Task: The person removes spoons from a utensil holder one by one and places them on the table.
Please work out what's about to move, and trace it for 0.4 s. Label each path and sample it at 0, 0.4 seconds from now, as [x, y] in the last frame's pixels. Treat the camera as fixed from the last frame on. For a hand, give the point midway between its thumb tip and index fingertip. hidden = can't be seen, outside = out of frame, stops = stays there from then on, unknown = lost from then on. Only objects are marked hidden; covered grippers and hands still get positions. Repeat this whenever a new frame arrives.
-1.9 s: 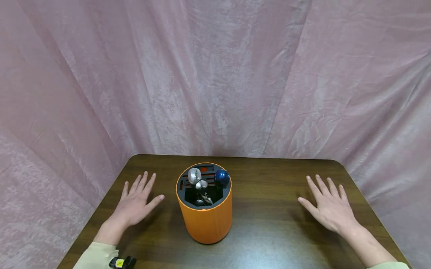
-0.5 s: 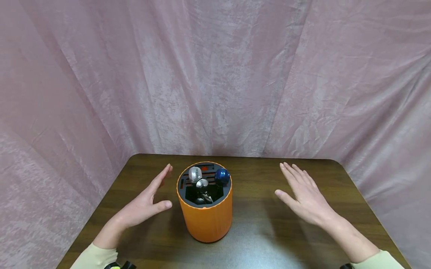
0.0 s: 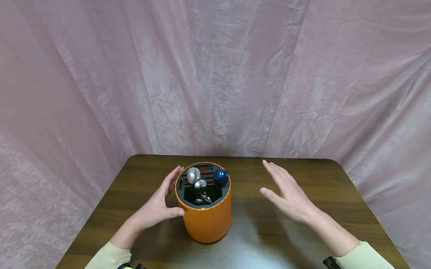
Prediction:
right hand: [260, 175] [246, 175]

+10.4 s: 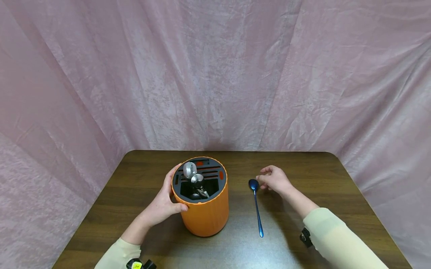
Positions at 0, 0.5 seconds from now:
right hand: [256, 174] [256, 165]

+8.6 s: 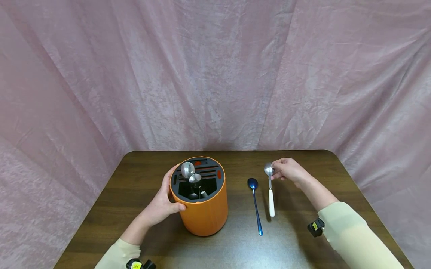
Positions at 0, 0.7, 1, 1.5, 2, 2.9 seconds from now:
white-handled steel spoon: [269, 169] [265, 180] stops
right hand: [269, 166] [264, 178] [264, 181] [263, 183] [264, 183] [272, 173]

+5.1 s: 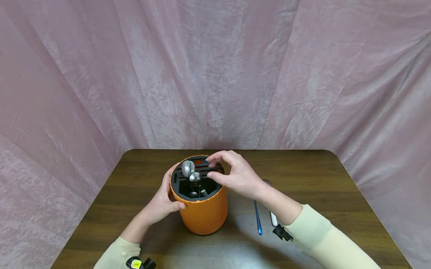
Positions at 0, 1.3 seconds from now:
right hand: [207, 168] [198, 178]

